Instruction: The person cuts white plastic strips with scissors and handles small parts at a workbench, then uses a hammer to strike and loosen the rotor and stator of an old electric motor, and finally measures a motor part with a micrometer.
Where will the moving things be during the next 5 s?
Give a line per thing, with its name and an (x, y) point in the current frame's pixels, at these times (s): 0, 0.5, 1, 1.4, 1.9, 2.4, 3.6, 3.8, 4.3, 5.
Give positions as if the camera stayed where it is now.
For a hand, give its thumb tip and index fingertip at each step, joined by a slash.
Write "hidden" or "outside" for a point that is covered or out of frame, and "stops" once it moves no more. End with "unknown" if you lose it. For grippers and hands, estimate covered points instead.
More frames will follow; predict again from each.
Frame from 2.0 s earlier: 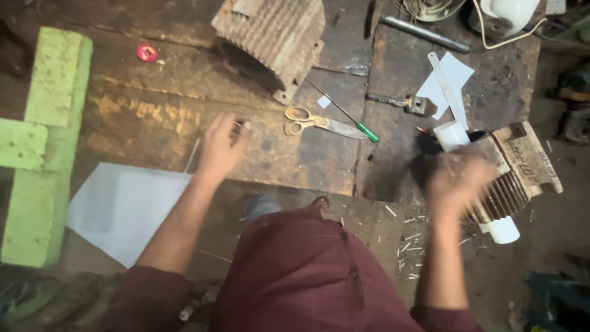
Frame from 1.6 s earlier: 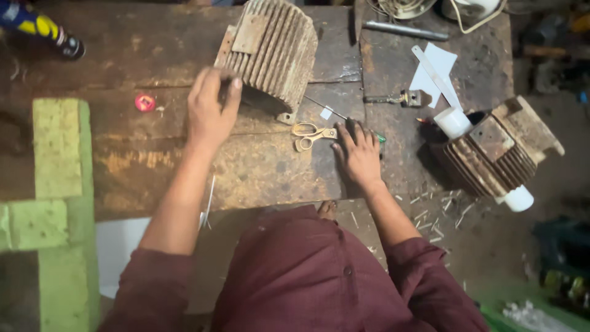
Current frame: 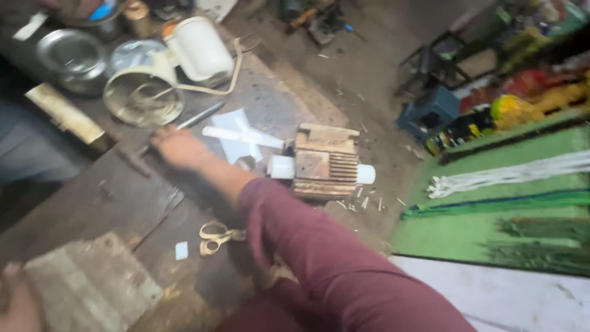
empty finned motor stator housing: hidden (92, 279) (90, 325) outside outside stops
metal-handled hammer: (166, 140) (162, 149) (217, 212) (262, 264) (239, 277) (272, 280) outside outside outside outside
right hand: (156, 146)/(149, 140) (152, 158)/(136, 149) (261, 296)/(241, 277) (267, 270)/(259, 256) (244, 280)/(223, 269) (288, 289)/(271, 266) outside outside outside outside

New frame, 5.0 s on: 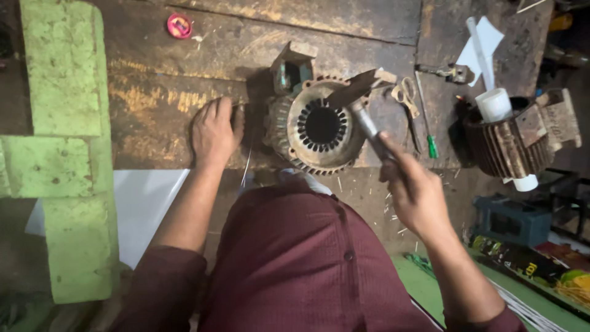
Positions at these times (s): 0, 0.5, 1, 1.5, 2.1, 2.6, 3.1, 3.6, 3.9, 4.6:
metal-handled hammer: (367, 124) (358, 142) (362, 127) (382, 130) (351, 143) (344, 151) (354, 138) (345, 160) (353, 163) (372, 180)
right hand: (385, 171)/(384, 139) (378, 176)/(374, 151) (385, 171)/(383, 145) (390, 168)/(389, 139) (379, 184)/(371, 160) (381, 185)/(372, 163) (383, 178)/(372, 151) (386, 188)/(375, 168) (379, 185)/(371, 159) (396, 197)/(390, 174)

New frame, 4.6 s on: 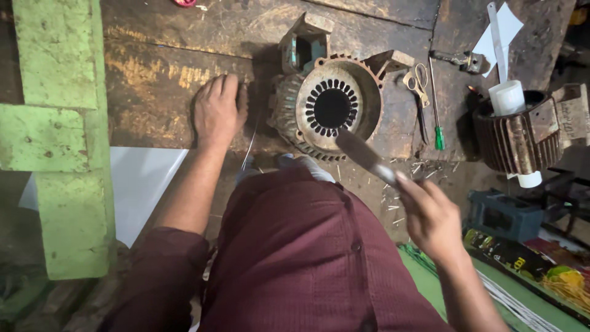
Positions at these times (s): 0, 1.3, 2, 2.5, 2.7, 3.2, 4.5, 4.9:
empty finned motor stator housing: (328, 105) (328, 105) (328, 105) (328, 105) (328, 105) (328, 105) (329, 107) (347, 77)
metal-handled hammer: (380, 170) (378, 140) (379, 149) (388, 131) (421, 138) (377, 133) (414, 153) (406, 149)
left hand: (243, 87)/(234, 84) (243, 89)/(234, 83) (243, 87)/(233, 86) (244, 90)/(234, 83) (244, 89)/(234, 86) (244, 88)/(235, 85) (333, 168)/(328, 134) (355, 139)/(331, 106)
right hand: (403, 188)/(399, 164) (404, 188)/(404, 166) (414, 190)/(412, 166) (410, 181)/(414, 155) (423, 179)/(427, 154) (401, 170)/(402, 145) (419, 182)/(419, 167) (415, 175)/(414, 162)

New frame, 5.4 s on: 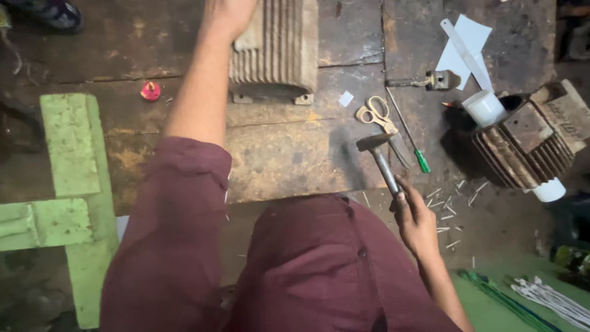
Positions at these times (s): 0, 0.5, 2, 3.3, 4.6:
empty finned motor stator housing: (274, 89) (275, 48) (304, 82) hidden (265, 155)
metal-handled hammer: (383, 166) (399, 178) (393, 179) (398, 184) (413, 143)
right hand: (400, 197)/(399, 179) (412, 207)/(414, 191) (391, 201)/(400, 184) (398, 209)/(408, 191) (425, 180)/(427, 153)

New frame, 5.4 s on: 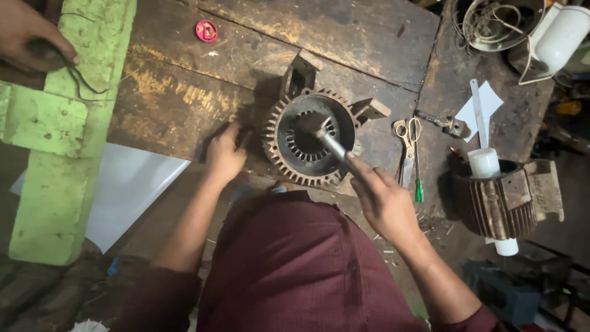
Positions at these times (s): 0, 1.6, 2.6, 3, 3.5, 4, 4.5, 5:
metal-handled hammer: (332, 145) (370, 194) (372, 193) (379, 186) (350, 159) (352, 158) (338, 184) (329, 172)
left hand: (248, 136)/(244, 127) (263, 124)/(268, 105) (293, 144)/(285, 133) (293, 140)/(302, 106) (290, 121)/(291, 91) stops
right hand: (358, 186)/(357, 158) (351, 231)/(365, 205) (357, 226)/(370, 198) (370, 223)/(383, 198) (360, 204)/(365, 179) (365, 207)/(372, 178) (355, 219)/(356, 192) (350, 219)/(351, 192)

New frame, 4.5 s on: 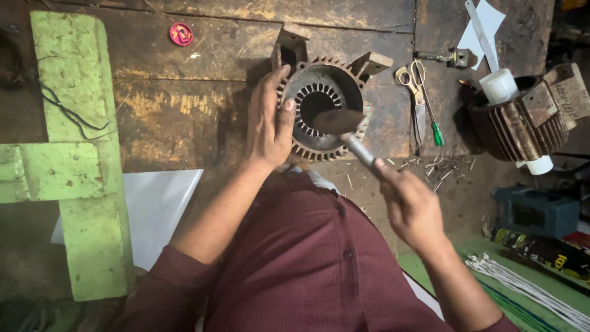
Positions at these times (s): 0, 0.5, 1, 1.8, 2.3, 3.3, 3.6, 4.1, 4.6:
metal-handled hammer: (360, 151) (346, 142) (367, 142) (408, 119) (408, 130) stops
dirty paint brush: (449, 57) (449, 57) (449, 57) (449, 57) (437, 52) (328, 119) (325, 113) (404, 86) (367, 96)
left hand: (289, 103)/(282, 68) (292, 101)/(283, 68) (290, 102)/(283, 70) (281, 98)/(268, 70) (248, 153)/(230, 136) (199, 135)/(187, 126) (208, 91)/(197, 93) (209, 92)/(197, 96) (208, 91)/(198, 101)
right hand: (382, 180)/(377, 154) (378, 181)/(372, 156) (392, 178)/(392, 154) (410, 142)/(416, 130) (437, 55)/(435, 43) (331, 123)/(334, 111) (343, 119)/(340, 106) (408, 81)/(407, 78) (357, 88)/(351, 89)

